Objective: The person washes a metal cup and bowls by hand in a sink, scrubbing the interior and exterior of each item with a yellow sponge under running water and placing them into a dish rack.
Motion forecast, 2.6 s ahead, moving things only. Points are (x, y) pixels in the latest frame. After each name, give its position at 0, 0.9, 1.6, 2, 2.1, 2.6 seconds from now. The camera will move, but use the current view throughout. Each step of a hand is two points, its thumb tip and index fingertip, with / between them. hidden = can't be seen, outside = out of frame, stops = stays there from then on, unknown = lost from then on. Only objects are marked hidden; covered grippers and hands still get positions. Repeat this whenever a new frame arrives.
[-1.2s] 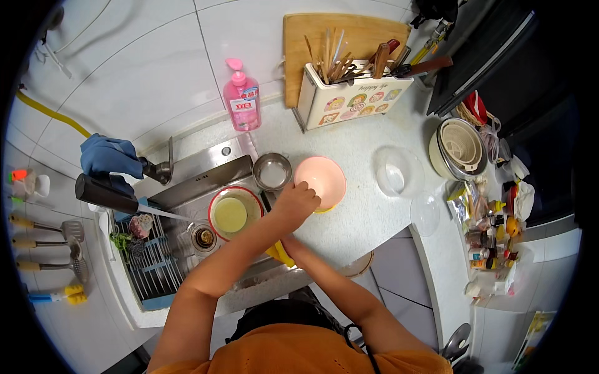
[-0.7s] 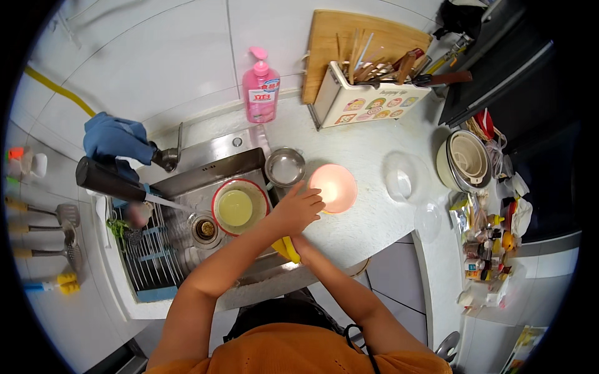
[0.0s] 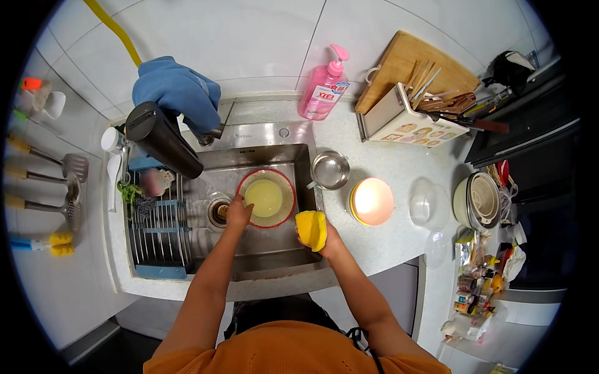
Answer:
pale yellow-green bowl: (263, 197) (240, 201) (209, 191) (229, 185) stops
yellow sponge: (312, 229) (281, 208) (266, 199) hidden hidden hidden
left hand: (250, 206)/(242, 198) (231, 211)/(235, 204) (213, 187)/(197, 173) (217, 177)/(216, 169) (218, 174)/(215, 165) (222, 178)/(217, 164)
right hand: (322, 211)/(303, 216) (297, 189)/(275, 193) (261, 199)/(269, 188) (228, 223)/(224, 195) (231, 223)/(221, 197) (237, 214)/(226, 198)

